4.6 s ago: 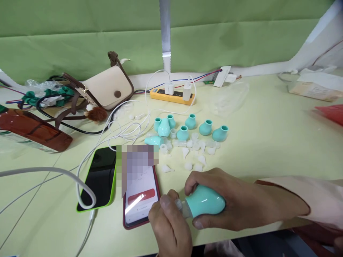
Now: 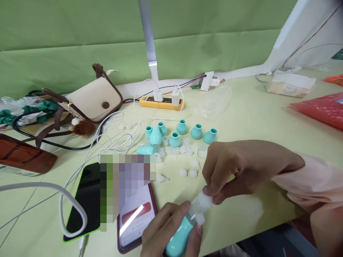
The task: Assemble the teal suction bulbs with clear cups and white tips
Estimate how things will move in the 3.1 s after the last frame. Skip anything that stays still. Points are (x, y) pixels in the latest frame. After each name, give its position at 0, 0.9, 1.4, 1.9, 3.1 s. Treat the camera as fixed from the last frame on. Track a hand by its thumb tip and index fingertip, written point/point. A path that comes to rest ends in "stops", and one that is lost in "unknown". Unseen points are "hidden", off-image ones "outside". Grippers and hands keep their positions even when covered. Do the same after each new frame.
teal suction bulb: hidden hidden hidden (195, 256) (172, 241)
white cone tip: (205, 200) (201, 202) (189, 198) (193, 207) (212, 221)
right hand: (215, 204)/(213, 207) (204, 206)/(204, 208) (187, 204)/(185, 196) (191, 251)/(181, 239) unknown

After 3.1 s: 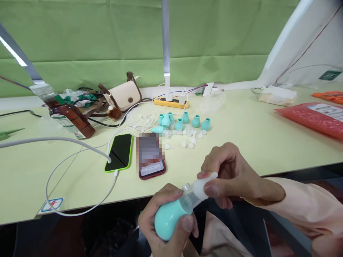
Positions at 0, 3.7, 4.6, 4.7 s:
teal suction bulb: (169, 218) (185, 103) stops
clear plastic cup: (189, 198) (187, 97) stops
white cone tip: (203, 186) (188, 94) stops
clear plastic cup: hidden (169, 151) (178, 158) (185, 161)

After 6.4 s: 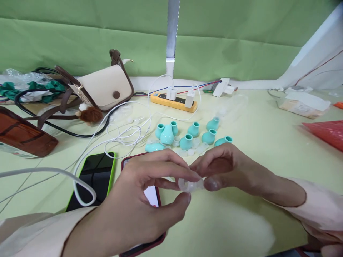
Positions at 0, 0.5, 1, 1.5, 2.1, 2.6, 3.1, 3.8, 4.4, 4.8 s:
clear plastic cup: (191, 184) (191, 185) (193, 191) (193, 189) (193, 189) (191, 189) (191, 178) (198, 166) (197, 157) (198, 153)
left hand: (188, 193)/(213, 185) (192, 196)/(215, 190) (191, 200)/(216, 198) (202, 208)/(211, 192) (200, 203)/(209, 194) (191, 198)/(205, 192) (192, 188)/(205, 184) (186, 166)/(188, 158) (171, 164)/(181, 156) (166, 167)/(179, 164)
right hand: (206, 189)/(200, 177) (204, 194)/(194, 182) (203, 201)/(196, 185) (209, 211)/(206, 182) (206, 207)/(200, 180) (202, 208)/(197, 181) (198, 195)/(192, 173) (212, 167)/(202, 166) (204, 163)/(194, 150) (207, 149)/(199, 149)

